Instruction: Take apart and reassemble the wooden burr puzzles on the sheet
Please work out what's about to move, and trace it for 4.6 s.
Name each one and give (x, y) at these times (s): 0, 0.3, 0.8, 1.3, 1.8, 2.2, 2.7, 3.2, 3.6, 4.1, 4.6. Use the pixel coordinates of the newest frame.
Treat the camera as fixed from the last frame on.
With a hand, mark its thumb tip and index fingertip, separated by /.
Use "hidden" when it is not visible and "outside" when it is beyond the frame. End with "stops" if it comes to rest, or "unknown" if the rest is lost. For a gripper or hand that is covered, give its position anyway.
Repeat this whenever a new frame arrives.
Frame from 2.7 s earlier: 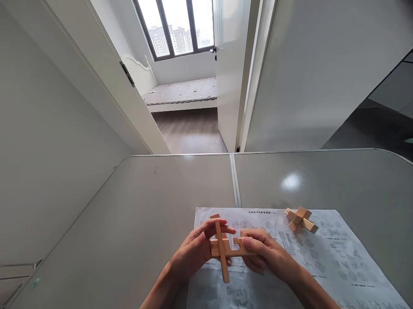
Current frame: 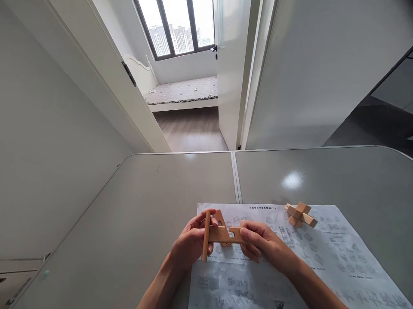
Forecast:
flat brown wooden piece with a closed oval slot: (206, 235) (202, 231) (207, 222) (211, 223) (214, 225) (214, 226) stops
flat brown wooden piece with a side notch: (228, 235) (229, 232) (238, 217) (238, 217) (230, 217) (227, 217) stops
left hand: (207, 233)/(214, 214) (203, 228)/(210, 211) (208, 215)/(205, 203) (214, 221)/(211, 209) (213, 222)/(216, 209) (211, 223)/(216, 211) (209, 224)/(217, 212) stops
right hand: (240, 229)/(251, 247) (241, 228)/(253, 247) (244, 218)/(257, 238) (241, 221)/(252, 238) (236, 224)/(238, 233) stops

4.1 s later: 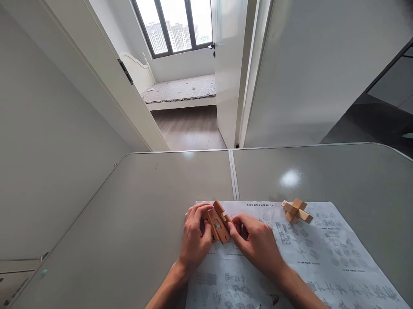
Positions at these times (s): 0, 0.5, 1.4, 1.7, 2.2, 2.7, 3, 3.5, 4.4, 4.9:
right hand: (231, 223)/(232, 231) (231, 223)/(232, 231) (232, 222)/(229, 223) (233, 222)/(228, 220) (233, 222)/(228, 218) (233, 223)/(227, 217) (233, 224)/(227, 218) (235, 222)/(229, 220) (292, 212)/(284, 208) (288, 203)/(283, 197)

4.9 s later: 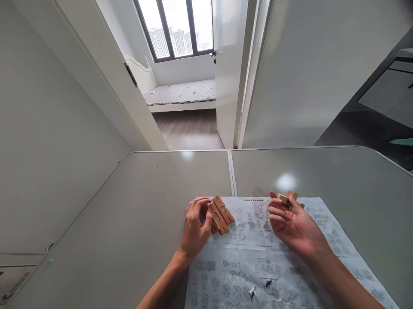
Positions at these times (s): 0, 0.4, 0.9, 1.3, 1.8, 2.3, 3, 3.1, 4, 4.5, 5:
pale wooden cross-shaped burr puzzle: (290, 201) (281, 201) (250, 214) (240, 230) (236, 234) (239, 232) (235, 240) (233, 239) (235, 240) (242, 243) (242, 248)
left hand: (208, 209)/(214, 204) (208, 208)/(214, 204) (215, 218)/(220, 213) (243, 258)/(233, 215) (251, 263)/(240, 218) (244, 253)/(237, 211) (247, 265)/(239, 214) (243, 257)/(235, 212) (250, 266)/(241, 224) (243, 270)/(244, 230) (236, 269)/(253, 240)
right hand: (281, 198)/(276, 192) (275, 199)/(275, 203) (241, 221)/(243, 239) (236, 240)/(239, 251) (236, 243)/(239, 250) (242, 234)/(239, 238) (244, 239)/(237, 240) (242, 239)/(234, 234) (242, 235)/(255, 252) (245, 260)/(248, 274) (240, 264)/(246, 291)

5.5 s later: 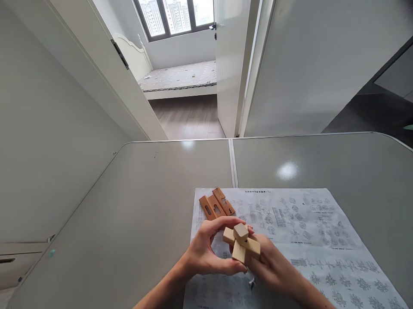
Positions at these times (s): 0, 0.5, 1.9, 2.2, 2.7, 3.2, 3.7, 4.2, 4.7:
pale wooden cross-shaped burr puzzle: (241, 243) (245, 239) (243, 233) (242, 234) (235, 225) (229, 221) (235, 230) (238, 230) (236, 235)
left hand: (247, 277)/(246, 225) (257, 270)/(245, 221) (247, 244)/(234, 214) (248, 250)/(235, 220) (229, 216)/(232, 219) (224, 212)/(232, 221) (234, 220)/(241, 225) (237, 236)/(240, 220) (233, 227)/(240, 229)
right hand: (237, 255)/(250, 272) (243, 245)/(243, 257) (246, 234)/(239, 227) (244, 234)/(239, 231) (242, 235)/(240, 232) (251, 227)/(247, 231) (245, 229)/(246, 245) (242, 239)/(252, 248) (241, 234)/(244, 242)

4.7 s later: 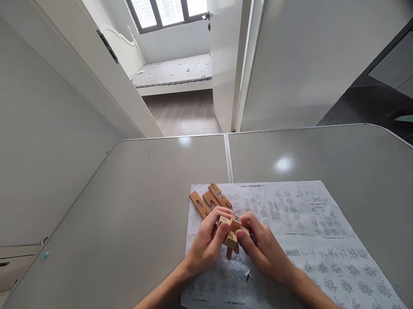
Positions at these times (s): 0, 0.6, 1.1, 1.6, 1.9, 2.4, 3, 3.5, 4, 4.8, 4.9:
left hand: (227, 223)/(235, 224) (227, 220)/(232, 226) (228, 220)/(232, 224) (230, 220)/(232, 223) (232, 225)/(230, 220) (229, 222)/(238, 215) (232, 223)/(240, 220) (232, 220)/(243, 220) (245, 244)/(234, 204) (240, 250)/(233, 205) (241, 251)/(235, 206)
right hand: (236, 229)/(239, 236) (236, 226)/(237, 238) (235, 225)/(239, 236) (238, 223)/(235, 226) (240, 226)/(230, 219) (238, 228)/(226, 222) (234, 229)/(222, 219) (234, 225)/(225, 234) (239, 219)/(226, 212) (239, 230)/(228, 216) (239, 234)/(229, 219)

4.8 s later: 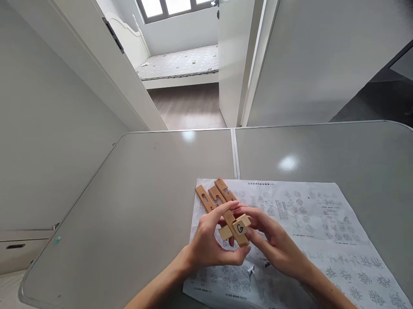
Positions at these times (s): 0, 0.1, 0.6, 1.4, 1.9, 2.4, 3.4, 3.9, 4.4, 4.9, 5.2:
pale wooden cross-shaped burr puzzle: (235, 227) (235, 227) (237, 228) (235, 228) (233, 228) (236, 230) (234, 222) (234, 223) (234, 218) (236, 219) (241, 229)
left hand: (245, 248)/(240, 203) (246, 250)/(242, 204) (246, 250)/(240, 218) (246, 249)/(236, 221) (247, 247)/(236, 219) (250, 253)/(240, 220) (251, 243)/(236, 211) (253, 242)/(235, 212) (245, 237)/(238, 207) (245, 233)/(239, 212) (236, 221)/(241, 218)
right hand: (245, 228)/(234, 214) (245, 232)/(235, 217) (245, 227)/(243, 228) (242, 226)/(251, 242) (242, 228)/(248, 243) (244, 230)/(243, 239) (245, 224)/(236, 223) (245, 223)/(237, 220) (235, 232)/(233, 238) (245, 226)/(247, 241) (248, 229)/(254, 245)

